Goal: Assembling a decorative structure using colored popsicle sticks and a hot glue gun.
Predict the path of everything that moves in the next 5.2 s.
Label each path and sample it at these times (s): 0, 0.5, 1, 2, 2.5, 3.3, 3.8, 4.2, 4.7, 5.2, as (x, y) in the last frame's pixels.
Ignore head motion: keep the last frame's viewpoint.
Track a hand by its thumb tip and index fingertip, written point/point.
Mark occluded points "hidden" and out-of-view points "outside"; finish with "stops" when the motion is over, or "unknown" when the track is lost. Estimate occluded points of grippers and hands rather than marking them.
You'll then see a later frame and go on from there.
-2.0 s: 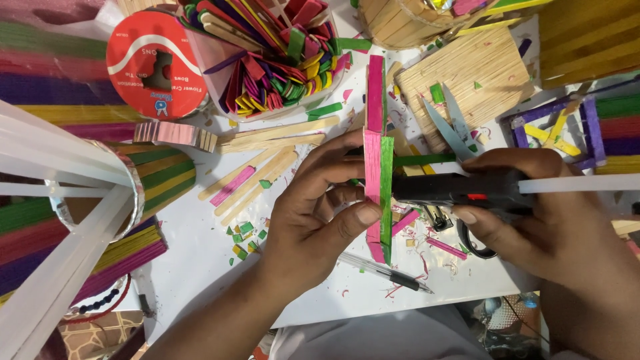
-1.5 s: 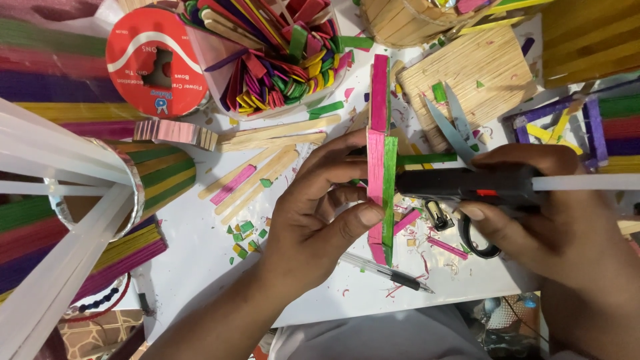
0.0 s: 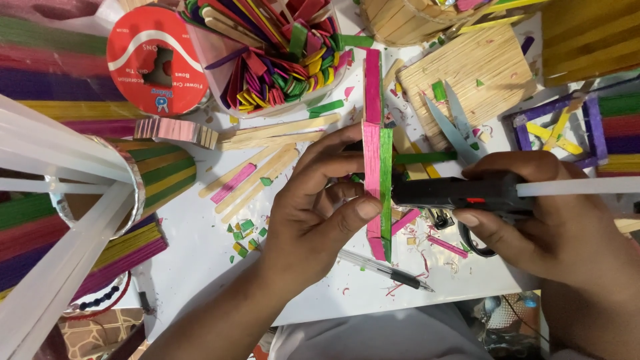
pink and green popsicle stick frame: (377, 155) (378, 155) (381, 158) (371, 152) (354, 164) (360, 164) (359, 161) (365, 163) (365, 156) (362, 155)
black hot glue gun: (463, 193) (469, 190) (471, 189) (488, 182) (507, 187) (480, 199) (481, 201) (480, 204) (481, 196) (478, 196)
left hand: (372, 204)/(372, 166) (372, 206)/(372, 169) (375, 210)/(377, 171) (370, 211)/(366, 175) (373, 216)/(358, 197) (375, 224)/(368, 193) (371, 222)/(363, 197) (381, 225)/(371, 197) (372, 213)/(366, 187) (369, 212)/(363, 185)
right hand: (471, 219)/(477, 168) (473, 216)/(485, 165) (473, 215)/(482, 165) (486, 221)/(489, 168) (481, 214)/(466, 196) (462, 217)/(468, 213) (465, 220)/(468, 212) (464, 224)/(468, 213) (494, 220)/(484, 220) (481, 220)/(483, 217)

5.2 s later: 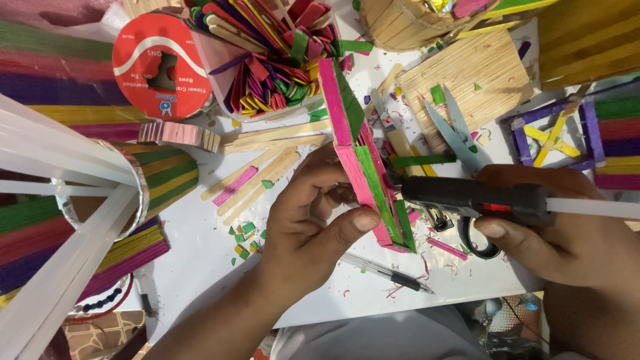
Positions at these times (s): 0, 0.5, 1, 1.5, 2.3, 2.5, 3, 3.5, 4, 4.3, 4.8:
black hot glue gun: (478, 198) (476, 197) (481, 190) (471, 200) (477, 200) (475, 199) (520, 176) (534, 194) (513, 192) (511, 196) (497, 193)
right hand: (481, 221)/(483, 219) (482, 222)/(486, 215) (482, 214)/(488, 214) (483, 222)/(475, 216) (484, 224)/(483, 214) (483, 224)/(480, 210) (551, 197)/(510, 159) (570, 209)/(543, 153) (639, 177)/(599, 83) (636, 181)/(624, 69) (532, 162)/(587, 63)

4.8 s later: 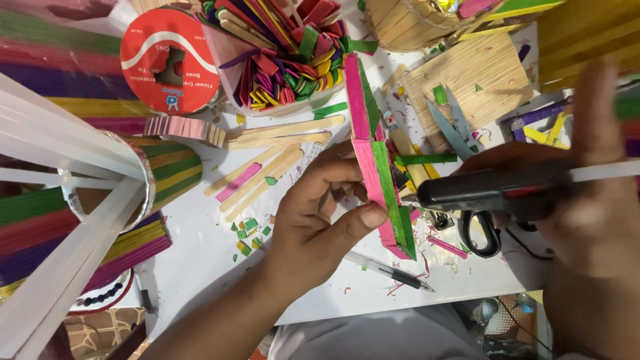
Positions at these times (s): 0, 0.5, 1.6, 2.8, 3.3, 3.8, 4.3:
pink and green popsicle stick frame: (376, 157) (374, 155) (376, 154) (380, 156) (365, 167) (333, 221) (357, 212)
black hot glue gun: (498, 190) (484, 191) (487, 189) (480, 196) (589, 133) (545, 148) (513, 159)
left hand: (378, 211)/(372, 180) (377, 208)/(371, 179) (378, 210)/(371, 179) (385, 213)/(378, 183) (369, 230)/(335, 166) (347, 298)/(275, 135) (373, 282)/(335, 153)
right hand: (533, 159)/(587, 63) (487, 215)/(513, 118) (486, 208)/(509, 140) (478, 216)/(500, 153) (538, 256)/(520, 221) (552, 193)/(525, 160) (492, 204)/(481, 179)

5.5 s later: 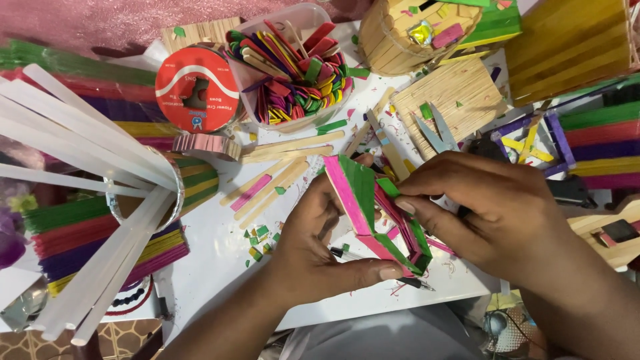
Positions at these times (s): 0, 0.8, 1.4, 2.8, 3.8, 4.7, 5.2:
pink and green popsicle stick frame: (376, 214) (379, 215) (384, 221) (378, 210) (367, 204) (333, 194) (353, 201)
green popsicle stick: (397, 200) (396, 191) (398, 191) (399, 189) (409, 187) (443, 111) (463, 67)
left hand: (395, 275)/(366, 167) (397, 272)/(377, 173) (398, 273)/(388, 188) (397, 264)/(378, 169) (387, 256)/(373, 166) (342, 248)/(332, 154) (360, 249)/(349, 156)
right hand: (402, 207)/(400, 197) (401, 198)/(403, 191) (403, 200)/(409, 193) (409, 216)/(400, 180) (426, 211)/(408, 173) unknown

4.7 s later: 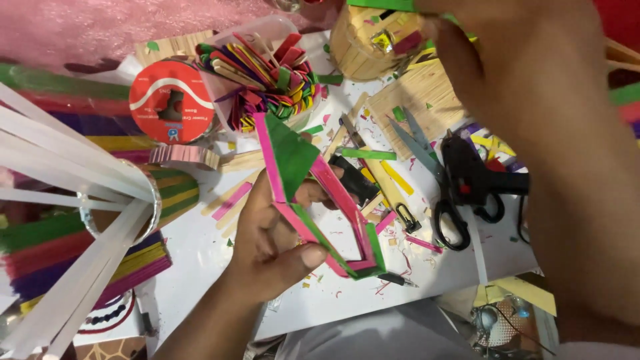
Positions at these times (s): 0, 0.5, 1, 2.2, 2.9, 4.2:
pink and green popsicle stick frame: (313, 198) (333, 203) (344, 205) (381, 197) (384, 193) (383, 241)
black hot glue gun: (472, 172) (472, 172) (466, 168) (519, 173) (494, 192) (484, 205)
green popsicle stick: (407, 113) (422, 71) (387, 150) stops
left hand: (318, 248)/(305, 158) (336, 249)/(323, 159) (351, 247)/(340, 170) (382, 220)/(370, 194) (426, 217)/(429, 213) (601, 132)/(576, 135)

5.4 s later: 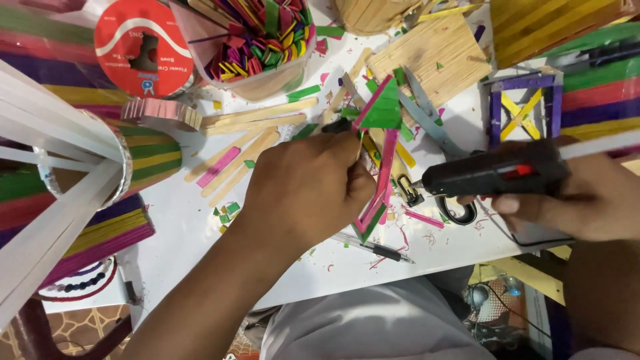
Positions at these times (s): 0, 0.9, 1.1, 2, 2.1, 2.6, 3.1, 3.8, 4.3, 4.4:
pink and green popsicle stick frame: (380, 155) (351, 129) (351, 128) (354, 125) (354, 125) (356, 126) (360, 128) (358, 120) (362, 121) (364, 122)
black hot glue gun: (498, 174) (461, 157) (460, 157) (465, 158) (464, 156) (462, 161) (461, 164) (442, 160) (441, 167) (443, 168)
left hand: (349, 174)/(340, 177) (360, 144)/(321, 159) (361, 146)/(322, 157) (361, 145)/(325, 157) (362, 146)/(325, 157) (367, 150)/(328, 159) (372, 151)/(328, 159) (364, 144)/(340, 71) (369, 141)/(347, 74) (370, 142)/(349, 74)
right hand: (500, 207)/(475, 192) (460, 182)/(455, 175) (457, 180)/(455, 176) (467, 184)/(464, 178) (468, 184)/(464, 179) (462, 187)/(454, 171) (453, 187)/(454, 179) (455, 183)/(440, 129) (451, 192)/(446, 142) (452, 194)/(448, 142)

